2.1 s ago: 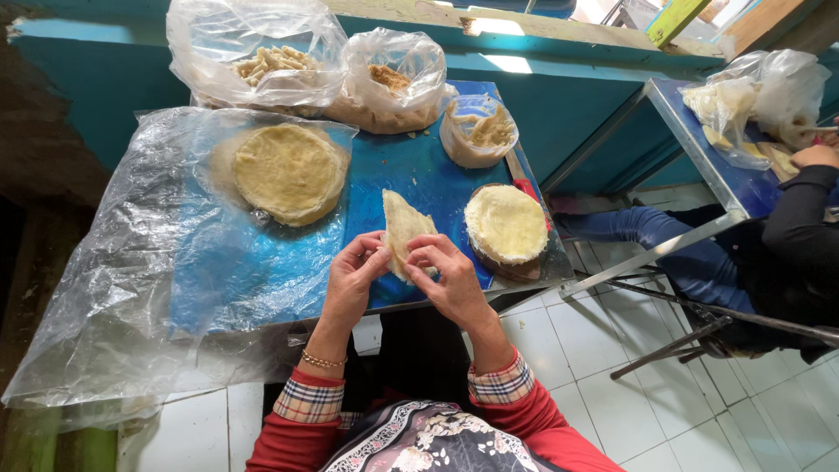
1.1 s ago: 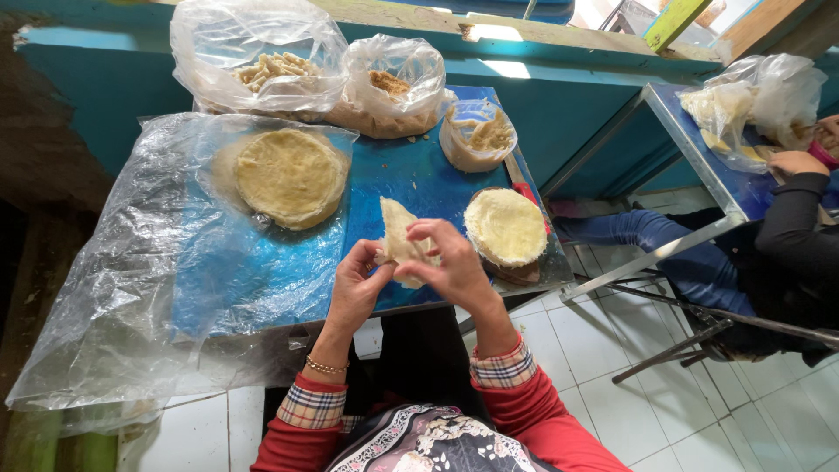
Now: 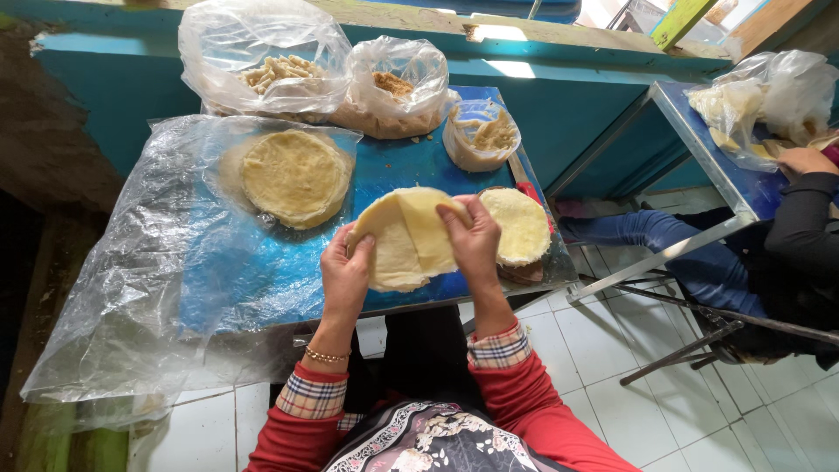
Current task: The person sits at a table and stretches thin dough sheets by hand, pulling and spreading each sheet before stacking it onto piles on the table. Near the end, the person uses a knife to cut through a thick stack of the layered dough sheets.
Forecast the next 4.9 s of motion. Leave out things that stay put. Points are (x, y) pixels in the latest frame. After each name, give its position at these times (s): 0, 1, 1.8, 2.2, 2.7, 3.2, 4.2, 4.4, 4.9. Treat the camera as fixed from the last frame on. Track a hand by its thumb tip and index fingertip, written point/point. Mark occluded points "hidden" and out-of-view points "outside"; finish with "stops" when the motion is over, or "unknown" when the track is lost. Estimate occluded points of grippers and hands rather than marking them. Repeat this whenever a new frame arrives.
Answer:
thin pale dough sheet: (433, 229) (428, 248) (408, 256) (416, 260) (412, 271) (421, 278) (418, 280) (411, 280) (418, 285)
left hand: (370, 235)/(370, 220) (396, 248)/(374, 233) (397, 254)/(393, 251) (408, 262)/(402, 258) (401, 262)/(401, 267) (408, 269)/(406, 268) (411, 263)/(408, 257) (386, 260)/(393, 255) (396, 253)/(401, 249)
right hand: (439, 206)/(446, 206) (443, 223)/(441, 219) (415, 258)/(412, 254) (415, 256)/(411, 257) (415, 269)/(413, 268) (419, 258)/(424, 258) (412, 261)/(417, 245) (427, 248)/(423, 244) (432, 250)/(428, 250)

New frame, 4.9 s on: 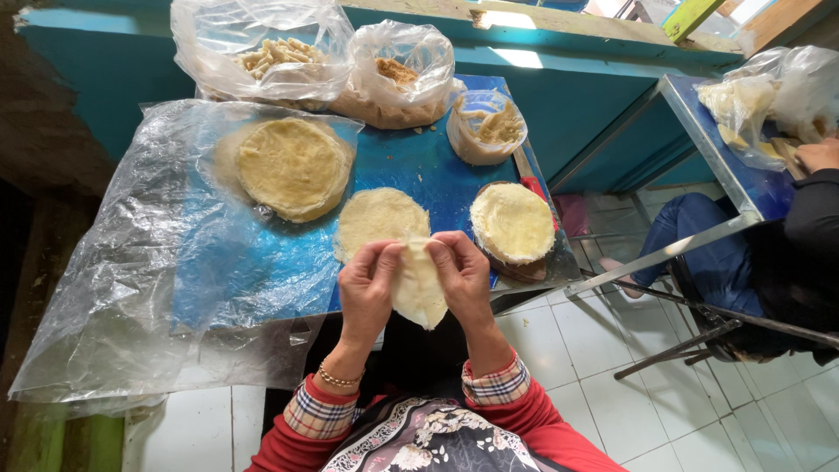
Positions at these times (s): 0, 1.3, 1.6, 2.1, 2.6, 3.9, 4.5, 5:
thin pale dough sheet: (418, 281) (415, 288) (424, 289) (420, 282) (418, 286) (509, 215) stops
thin pale dough sheet: hidden hidden hidden hidden hidden (339, 265) (362, 268) (398, 268)
left hand: (396, 248)/(402, 244) (387, 251)/(399, 255) (418, 260)/(412, 249) (394, 252)/(395, 254) (406, 251)/(400, 249) (336, 239)/(334, 241) (372, 241)/(370, 243) (408, 246)/(410, 245)
right hand: (433, 245)/(428, 245) (431, 247)/(434, 246) (422, 256)/(423, 253) (436, 258)/(438, 247) (419, 249)/(427, 243) (531, 202)/(538, 184) (538, 215)/(541, 202) (464, 249)/(498, 202)

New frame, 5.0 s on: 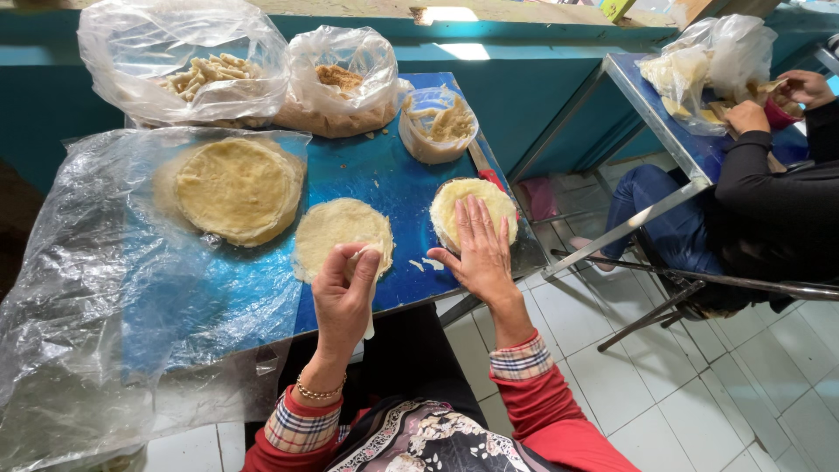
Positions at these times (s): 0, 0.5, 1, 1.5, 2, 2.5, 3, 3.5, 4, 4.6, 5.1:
thin pale dough sheet: (366, 278) (425, 257) (440, 286) (476, 215) stops
left hand: (373, 255)/(375, 253) (416, 220)/(413, 213) (427, 278)/(438, 266) (460, 192)/(450, 192) (448, 208)/(439, 193) (489, 243)/(485, 217) (486, 249)/(481, 213) (485, 249)/(481, 213) (485, 248)/(481, 212) (487, 252)/(492, 227) (427, 272)/(431, 254)
right hand: (433, 248)/(461, 198) (410, 312)/(431, 240) (457, 261)/(435, 256) (501, 192)/(503, 197) (490, 198)/(497, 196) (496, 235)/(497, 225) (500, 238)/(502, 229) (512, 237)/(512, 234) (506, 237)/(504, 227) (527, 222)/(524, 220) (416, 99)/(408, 96)

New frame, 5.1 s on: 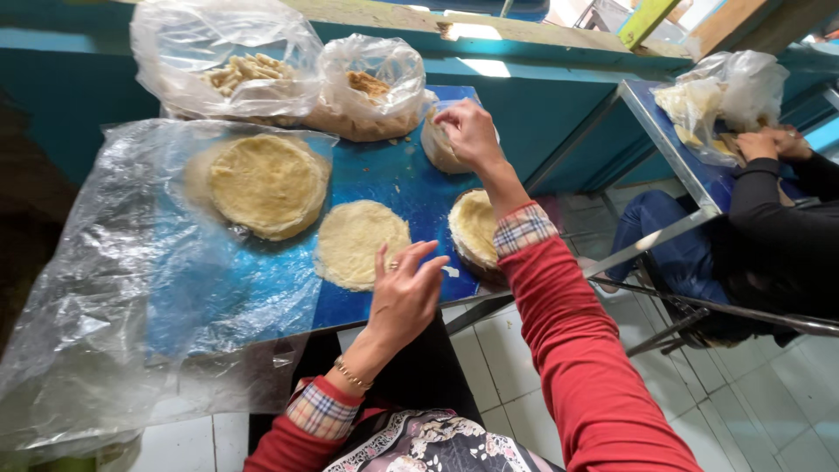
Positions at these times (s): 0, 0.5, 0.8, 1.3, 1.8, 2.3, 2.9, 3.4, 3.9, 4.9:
thin stack of round dough sheets: (361, 244) (361, 244) (361, 244) (361, 244) (374, 236) (379, 240) (378, 245) (383, 268) (375, 282) (363, 251)
left hand: (439, 278)/(444, 261) (323, 278)/(325, 267) (317, 275)/(323, 265) (317, 277)/(322, 266) (356, 244)/(352, 240) (358, 258)/(361, 257) (366, 261)/(353, 243) (359, 276)/(355, 264) (366, 275)/(352, 250) (340, 257)/(331, 243)
right hand: (439, 110)/(432, 106) (369, 286)/(368, 269) (359, 284)/(367, 268) (348, 286)/(357, 273) (377, 266)/(379, 257) (371, 267)/(377, 261) (375, 259)/(381, 251) (399, 245)/(414, 241) (366, 252)/(376, 241) (484, 181)/(494, 182)

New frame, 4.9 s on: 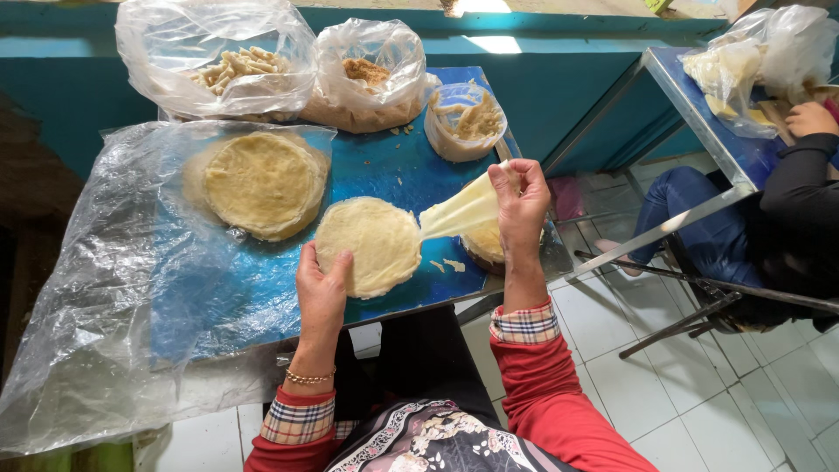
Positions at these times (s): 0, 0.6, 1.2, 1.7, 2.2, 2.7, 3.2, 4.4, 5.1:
thin pale dough sheet: (465, 208) (494, 219) (525, 251) (498, 218) stops
left hand: (346, 251)/(337, 237) (403, 258)/(381, 221) (499, 232)/(492, 236) (468, 205)/(463, 185) (476, 221)/(471, 191) (484, 255)/(488, 221) (318, 268)/(304, 243) (360, 259)/(347, 246) (375, 261)/(361, 229)
right hand: (493, 168)/(503, 169) (504, 193)/(504, 187) (544, 220)/(544, 217) (510, 190)/(515, 185) (517, 195)/(528, 177) (491, 219)/(488, 194) (354, 284)/(361, 264) (376, 260)/(376, 258) (375, 253)/(382, 237)

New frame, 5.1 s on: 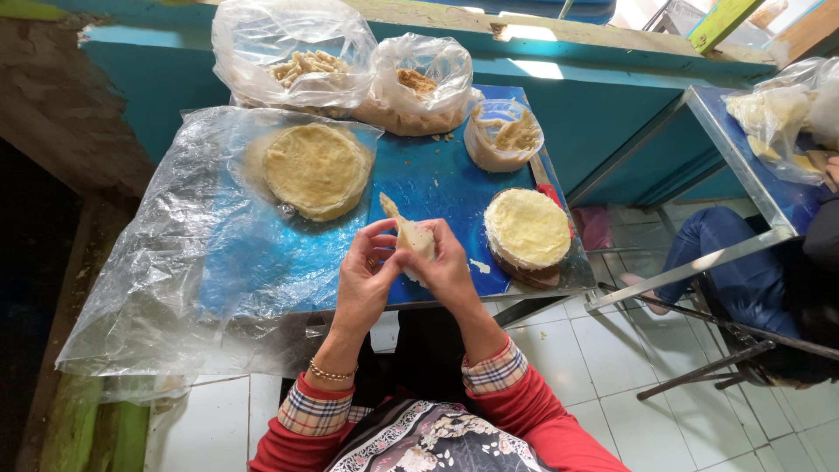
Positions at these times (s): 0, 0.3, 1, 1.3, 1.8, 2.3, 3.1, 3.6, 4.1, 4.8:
thin stack of round dough sheets: (410, 237) (411, 256) (415, 266) (415, 268) (415, 272) (412, 266) (419, 256) (417, 257) (419, 265) (388, 232)
left hand: (404, 255)/(394, 224) (390, 264)/(386, 232) (400, 258)/(402, 235) (403, 258)/(402, 233) (400, 257)/(406, 238) (391, 240)/(396, 227) (404, 253)/(408, 233) (399, 253)/(403, 235) (391, 254)/(394, 239) (350, 223)/(350, 216)
right hand: (405, 248)/(412, 234) (414, 237)/(422, 238) (406, 248)/(422, 241) (415, 239)/(419, 230) (404, 248)/(418, 242) (420, 235)/(433, 233) (419, 246)/(429, 236) (417, 241)/(427, 233) (418, 231)/(433, 233) (498, 217)/(513, 225)

